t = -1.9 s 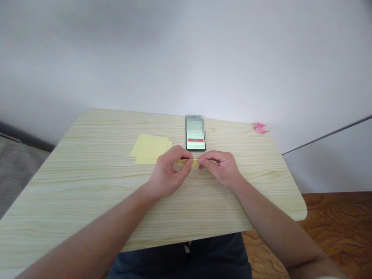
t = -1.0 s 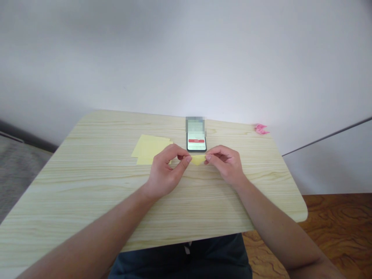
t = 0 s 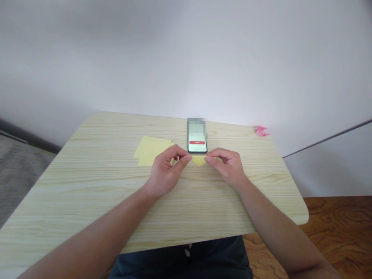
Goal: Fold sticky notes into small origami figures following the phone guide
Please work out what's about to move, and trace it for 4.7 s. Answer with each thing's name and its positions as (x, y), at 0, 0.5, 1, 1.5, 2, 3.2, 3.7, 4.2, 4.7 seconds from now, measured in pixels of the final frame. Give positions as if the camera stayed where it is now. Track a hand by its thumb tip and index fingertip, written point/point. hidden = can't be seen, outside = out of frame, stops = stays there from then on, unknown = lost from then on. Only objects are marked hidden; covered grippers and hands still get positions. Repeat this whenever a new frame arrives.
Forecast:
left hand: (191, 157)/(189, 161) (196, 163)/(196, 164) (195, 161)/(193, 166) (197, 164)/(195, 165) (196, 164)/(195, 166) (195, 161)/(196, 158) stops

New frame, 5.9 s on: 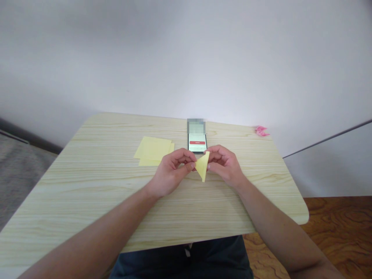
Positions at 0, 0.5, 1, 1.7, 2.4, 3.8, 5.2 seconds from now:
right hand: (206, 167)/(205, 153) (202, 168)/(202, 157) (203, 165)/(201, 161) (201, 166)/(197, 160) (201, 166)/(198, 164) (200, 176)/(196, 156) (202, 163)/(199, 156)

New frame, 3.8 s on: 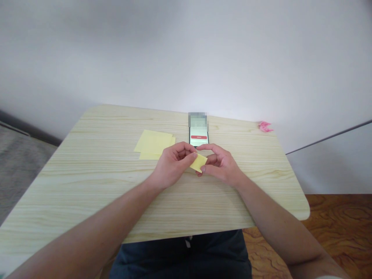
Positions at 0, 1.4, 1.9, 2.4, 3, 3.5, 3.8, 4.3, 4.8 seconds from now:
left hand: (199, 155)/(197, 155) (193, 156)/(194, 155) (198, 157)/(197, 156) (200, 161)/(197, 158) (199, 159)/(197, 155) (198, 159)/(197, 161) (198, 163)/(199, 162) stops
right hand: (201, 170)/(197, 150) (204, 158)/(201, 151) (204, 157)/(199, 157) (201, 161)/(199, 164) (202, 161)/(201, 162) (200, 163)/(200, 163) (202, 161)/(200, 159) stops

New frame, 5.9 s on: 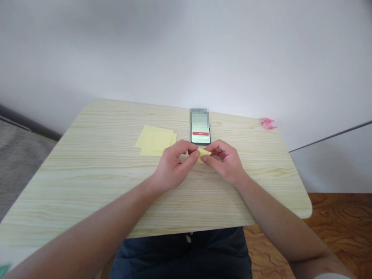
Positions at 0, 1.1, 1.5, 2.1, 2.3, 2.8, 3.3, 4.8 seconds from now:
folded yellow sticky note: (203, 154) (200, 161) (201, 159) (201, 157) (202, 157) (202, 156) (202, 156) (198, 164)
left hand: (198, 153)/(198, 156) (198, 155)/(198, 160) (198, 156)/(199, 160) (198, 158)/(202, 159) (198, 159)/(202, 159) (197, 159)/(202, 157) (197, 159)/(202, 157) (185, 155)/(195, 155)
right hand: (202, 159)/(206, 154) (204, 159)/(202, 159) (206, 157)/(204, 154) (206, 157)/(203, 154) (206, 157)/(205, 156) (207, 159)/(205, 159) (207, 160)/(205, 159) (205, 168)/(201, 172)

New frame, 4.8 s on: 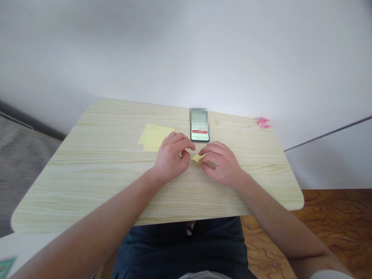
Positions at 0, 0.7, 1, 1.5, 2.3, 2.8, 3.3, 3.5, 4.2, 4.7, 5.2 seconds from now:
folded yellow sticky note: (198, 159) (205, 179) (203, 185) (202, 189) (203, 191) (200, 193) (204, 196) stops
left hand: (185, 151)/(195, 151) (199, 180)/(203, 178) (198, 189)/(199, 189) (196, 189)/(201, 183) (195, 189)/(196, 190) (195, 198)/(200, 190) (198, 201)/(201, 198) (199, 200)/(202, 198) (196, 195)/(197, 197) (197, 193)/(194, 196) (198, 193)/(201, 192)
right hand: (204, 163)/(201, 166) (209, 185)/(206, 185) (208, 192)/(203, 184) (206, 197)/(202, 182) (211, 199)/(206, 188) (204, 205)/(201, 194) (210, 208)/(203, 198) (211, 205)/(204, 198) (209, 194)/(208, 192) (209, 190)/(212, 193) (209, 190)/(212, 192)

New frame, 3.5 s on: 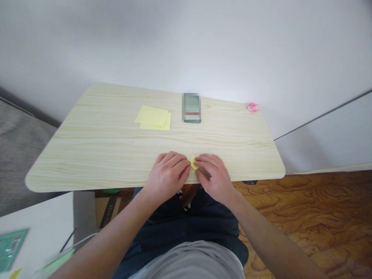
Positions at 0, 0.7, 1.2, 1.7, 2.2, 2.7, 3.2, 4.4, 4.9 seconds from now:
folded yellow sticky note: (194, 164) (193, 164) (193, 164) (194, 164) (193, 164) (194, 164) (195, 166) (194, 183) (197, 149)
left hand: (188, 167)/(192, 166) (187, 164)/(187, 166) (187, 163)/(185, 165) (188, 162)/(191, 163) (187, 162)/(191, 162) (186, 163)/(193, 158) (186, 168)/(197, 161) (185, 188)/(194, 185) (196, 150)/(196, 150)
right hand: (199, 171)/(193, 166) (198, 164)/(198, 163) (198, 161)/(201, 164) (198, 161)/(201, 163) (202, 160)/(200, 161) (203, 162)/(197, 158) (204, 168)/(197, 163) (204, 186)/(198, 185) (197, 150)/(199, 148)

